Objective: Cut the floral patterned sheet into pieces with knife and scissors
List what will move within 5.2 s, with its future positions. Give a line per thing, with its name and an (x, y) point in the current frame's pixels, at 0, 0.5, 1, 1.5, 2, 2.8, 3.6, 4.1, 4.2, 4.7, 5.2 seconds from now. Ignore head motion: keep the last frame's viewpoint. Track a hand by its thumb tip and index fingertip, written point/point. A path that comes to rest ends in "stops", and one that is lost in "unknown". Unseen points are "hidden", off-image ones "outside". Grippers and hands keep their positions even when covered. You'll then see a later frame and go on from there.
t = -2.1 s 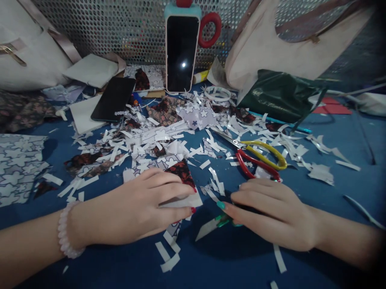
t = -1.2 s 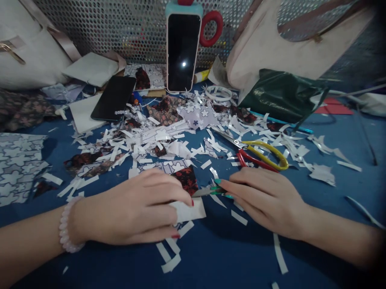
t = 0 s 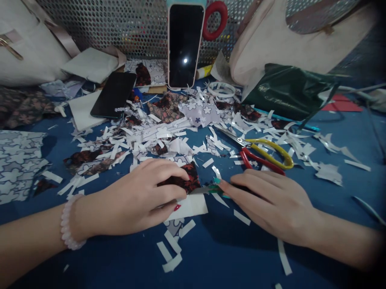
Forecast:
right hand: (234, 191)/(221, 188) (235, 192)/(221, 190) (236, 193)/(221, 190) (236, 191)/(221, 188) (239, 193)/(222, 190) (240, 195)/(222, 191) (235, 191)/(221, 188) (236, 193)/(221, 190) (237, 194)/(222, 190) (240, 194)/(223, 190) (241, 196)/(221, 193)

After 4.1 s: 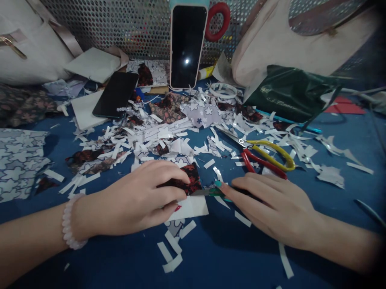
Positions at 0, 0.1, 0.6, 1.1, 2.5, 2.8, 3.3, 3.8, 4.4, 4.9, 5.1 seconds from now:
green-handled craft knife: (211, 192) (211, 192) (213, 192) (210, 195) (220, 224) (219, 224) (221, 225) (218, 203) (214, 194) (215, 187) (216, 186)
red and black floral sheet with white backing: (189, 192) (189, 192) (190, 191) (190, 192) (192, 192) (191, 193) (190, 197) (190, 207) (189, 206) (183, 199) (183, 199)
left hand: (175, 202)/(186, 201) (175, 202)/(185, 202) (176, 200)/(186, 199) (179, 199)/(188, 200) (184, 220)/(190, 220) (183, 222)/(190, 217) (183, 228)/(188, 229) (185, 255)/(188, 243) (173, 240)/(186, 252) outside outside
right hand: (237, 195)/(222, 191) (238, 195)/(223, 191) (241, 195)/(224, 191) (242, 198)/(222, 194) (243, 216)/(226, 211) (246, 219)/(225, 212) (247, 220)/(227, 213) (246, 202)/(226, 198) (240, 195)/(223, 191) (246, 191)/(224, 185) (248, 189)/(224, 182)

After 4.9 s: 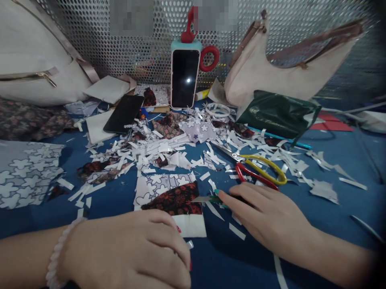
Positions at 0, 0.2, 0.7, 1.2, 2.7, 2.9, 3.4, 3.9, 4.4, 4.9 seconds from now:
green-handled craft knife: (210, 198) (212, 198) (212, 197) (210, 207) (210, 206) (209, 207) (212, 205) (211, 204) (210, 206) (209, 209)
left hand: outside outside (162, 238)/(172, 225) (162, 241)/(175, 221) (163, 237)/(177, 220) (162, 239)/(177, 220) (163, 237)/(177, 220) (162, 238)/(176, 220) (163, 238)/(177, 222) (162, 237)/(177, 218)
right hand: (238, 203)/(219, 196) (241, 201)/(219, 194) (241, 202)/(219, 195) (239, 210)/(218, 205) (238, 208)/(219, 205) (237, 209)/(219, 205) (237, 208)/(221, 202) (236, 207)/(219, 202) (236, 210)/(218, 205) (235, 213)/(217, 208)

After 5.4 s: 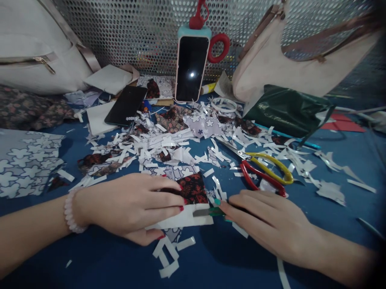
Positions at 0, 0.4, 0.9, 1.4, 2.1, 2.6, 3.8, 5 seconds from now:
green-handled craft knife: (213, 211) (214, 214) (213, 209) (212, 208) (212, 211) (214, 214) (217, 206) (215, 198)
red and black floral sheet with white backing: (186, 200) (186, 201) (187, 199) (187, 200) (187, 200) (189, 199) (188, 205) (184, 212)
left hand: (164, 232)/(180, 214) (164, 233)/(181, 215) (165, 232)/(180, 212) (166, 227)/(184, 209) (166, 227)/(186, 209) (163, 224)/(193, 206) (172, 234)/(183, 230) (174, 283)/(179, 275)
right hand: (239, 213)/(221, 209) (243, 215)/(222, 212) (239, 209)/(220, 205) (235, 212)/(218, 206) (235, 214)/(220, 208) (242, 223)/(224, 216) (242, 205)/(227, 203) (242, 199)/(223, 195)

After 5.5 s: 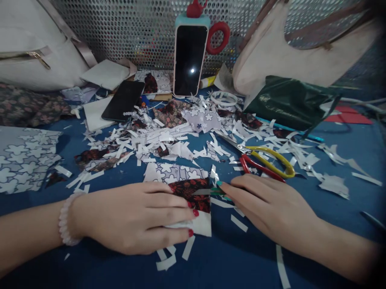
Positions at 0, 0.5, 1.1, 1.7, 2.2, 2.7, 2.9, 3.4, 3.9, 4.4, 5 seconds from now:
green-handled craft knife: (213, 191) (213, 191) (212, 191) (217, 187) (215, 193) (215, 192) (215, 192) (216, 193) (217, 193) (218, 197) (217, 192)
red and black floral sheet with white backing: (184, 206) (181, 205) (183, 207) (189, 194) (189, 192) stops
left hand: (173, 242)/(187, 234) (170, 266)/(170, 265) (173, 245)/(174, 233) (159, 222)/(181, 212) (164, 230)/(185, 206) (162, 231)/(183, 206) (164, 232)/(185, 205) (163, 232)/(184, 204) (163, 231)/(184, 206) (163, 230)/(184, 205) (165, 228)/(184, 205)
right hand: (240, 192)/(221, 189) (242, 191)/(221, 188) (244, 192)/(221, 189) (244, 190)/(225, 187) (241, 196)/(223, 191) (242, 196)/(222, 190) (240, 196)/(223, 190) (242, 197)/(225, 191) (242, 198)/(226, 192) (243, 199)/(227, 194) (242, 194)/(227, 190)

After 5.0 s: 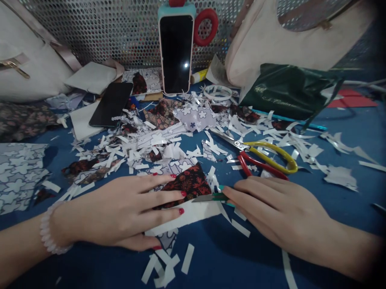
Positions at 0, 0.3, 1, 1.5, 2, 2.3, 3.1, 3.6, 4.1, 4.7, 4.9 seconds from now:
green-handled craft knife: (215, 197) (214, 197) (213, 199) (214, 204) (214, 205) (216, 201) (214, 198) (214, 197) (213, 193) (216, 195) (216, 196)
red and black floral sheet with white backing: (185, 197) (185, 198) (185, 198) (185, 198) (186, 197) (186, 197) (186, 197) (188, 196) (193, 196) (195, 223) (195, 212)
left hand: (161, 243)/(180, 214) (158, 243)/(180, 213) (160, 244)/(180, 215) (161, 240)/(180, 208) (161, 232)/(190, 204) (160, 232)/(189, 215) (161, 229)/(190, 218) (165, 237)/(187, 225) (167, 241)/(188, 227) (168, 281)/(192, 265) (167, 246)/(186, 231)
right hand: (241, 199)/(225, 195) (240, 199)/(224, 195) (239, 200)/(223, 197) (244, 205)/(227, 202) (248, 211)/(229, 208) (247, 203)/(231, 200) (238, 199)/(223, 195) (241, 196)/(222, 193) (233, 198)/(222, 192) (232, 201)/(220, 190) (232, 204)/(218, 191)

